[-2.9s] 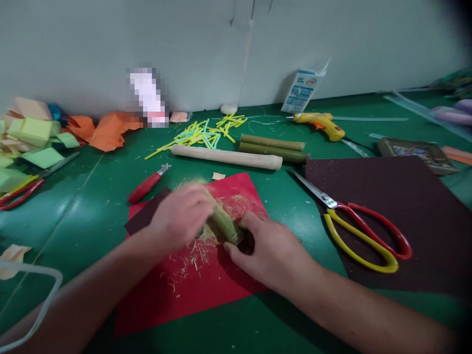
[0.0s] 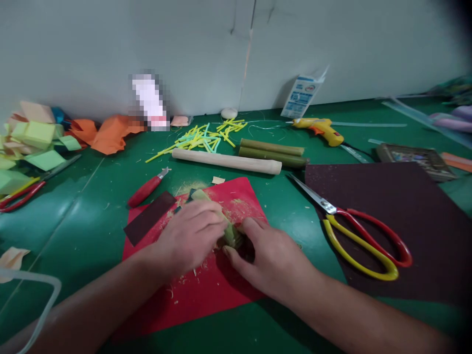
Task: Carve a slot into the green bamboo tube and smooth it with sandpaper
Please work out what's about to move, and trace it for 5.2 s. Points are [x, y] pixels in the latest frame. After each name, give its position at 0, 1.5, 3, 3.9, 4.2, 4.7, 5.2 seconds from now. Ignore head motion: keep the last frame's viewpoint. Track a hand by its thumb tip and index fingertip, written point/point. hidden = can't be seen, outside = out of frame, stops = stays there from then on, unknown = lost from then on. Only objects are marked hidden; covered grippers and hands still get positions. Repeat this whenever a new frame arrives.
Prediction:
left hand: [216, 222]/[223, 221] [208, 211]/[215, 210] [212, 217]/[219, 214] [220, 228]/[229, 226] [209, 207]/[214, 207] [215, 222]/[222, 224] [208, 210]/[212, 211]
right hand: [232, 245]/[242, 241] [232, 243]/[239, 238] [232, 242]/[244, 241] [233, 242]/[239, 231] [233, 242]/[242, 237] stops

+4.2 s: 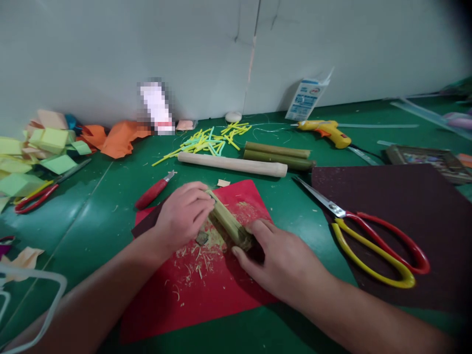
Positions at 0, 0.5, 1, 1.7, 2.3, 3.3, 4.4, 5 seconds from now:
left hand: [215, 211]/[220, 211] [221, 226]/[228, 228] [215, 214]/[218, 215] [222, 223]/[228, 223] [219, 221]/[225, 223] [229, 237]/[234, 239] [227, 238]/[228, 244] [227, 236]/[231, 241]

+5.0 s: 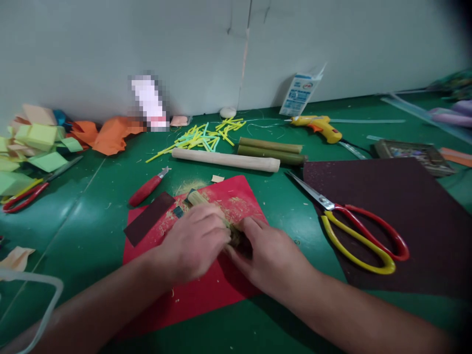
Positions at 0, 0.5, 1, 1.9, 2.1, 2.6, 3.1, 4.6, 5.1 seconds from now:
small dark sandpaper piece: hidden hidden hidden [219, 210] [212, 204] [205, 197] [200, 190] [209, 198] [215, 209]
left hand: [219, 229]/[223, 234] [209, 215]/[215, 213] [213, 221]/[220, 219] [213, 223]/[222, 217] [205, 211]/[214, 208] [207, 208]/[214, 206] [197, 193]/[203, 190] [211, 212]/[218, 212] [210, 211]/[216, 208]
right hand: [231, 243]/[240, 242] [230, 239]/[241, 238] [230, 238]/[241, 238] [231, 239]/[240, 235] [232, 239]/[241, 234] [233, 238]/[240, 233] [234, 240]/[239, 228] [230, 239]/[240, 233] [230, 240]/[240, 234]

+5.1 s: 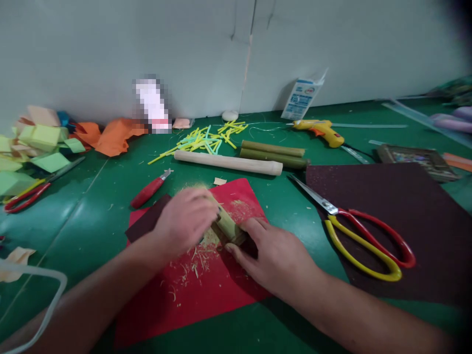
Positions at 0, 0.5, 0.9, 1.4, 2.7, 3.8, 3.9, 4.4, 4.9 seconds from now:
small dark sandpaper piece: [218, 213] [218, 212] [206, 196] [204, 193] [209, 198] [208, 198] [207, 196] [218, 208] [226, 219]
left hand: [213, 215]/[220, 213] [212, 212]/[220, 209] [204, 200]/[210, 195] [203, 201]/[212, 197] [208, 207]/[216, 203] [206, 204]/[213, 200] [205, 203]/[212, 199] [208, 208]/[217, 204] [215, 219]/[223, 215]

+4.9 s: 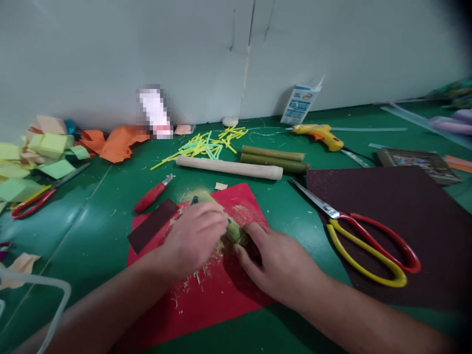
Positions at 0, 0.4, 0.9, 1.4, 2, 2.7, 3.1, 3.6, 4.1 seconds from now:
small dark sandpaper piece: [227, 222] [223, 214] [217, 209] [221, 219] [220, 214] [228, 220] [230, 223] [227, 222] [223, 221]
left hand: [216, 222]/[224, 218] [218, 222]/[225, 218] [215, 217]/[223, 213] [215, 226]/[223, 220] [215, 223]/[224, 215] [225, 228]/[233, 221] [225, 231]/[233, 225] [224, 226]/[231, 226] [223, 226]/[231, 226]
right hand: [241, 245]/[246, 242] [241, 245]/[246, 243] [243, 244]/[244, 237] [238, 250]/[244, 241] [239, 244]/[245, 236] [235, 238]/[244, 233] [234, 238]/[241, 233] [232, 240]/[241, 235] [230, 239]/[241, 234]

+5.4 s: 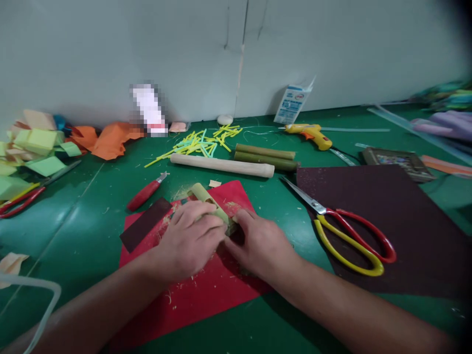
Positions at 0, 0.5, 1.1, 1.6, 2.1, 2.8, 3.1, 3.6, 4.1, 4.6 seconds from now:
green bamboo tube with slot: [214, 208] [203, 222] [217, 211] [212, 203] [216, 223] [214, 221] [213, 220] [214, 221] [212, 218] [212, 217]
small dark sandpaper piece: [211, 215] [186, 199] [173, 203] [182, 198] [200, 205] [199, 200] hidden hidden hidden hidden
left hand: [217, 228]/[223, 226] [178, 206]/[186, 200] [168, 200]/[172, 194] [175, 206]/[181, 199] [197, 209]/[203, 203] [200, 211]/[206, 210] [198, 209]/[207, 210] stops
right hand: [223, 234]/[233, 229] [227, 201]/[210, 196] [209, 200]/[206, 200] [228, 208]/[229, 202] [231, 241]/[236, 234] [223, 237]/[232, 236] [223, 236]/[232, 236] [222, 235]/[232, 235] stops

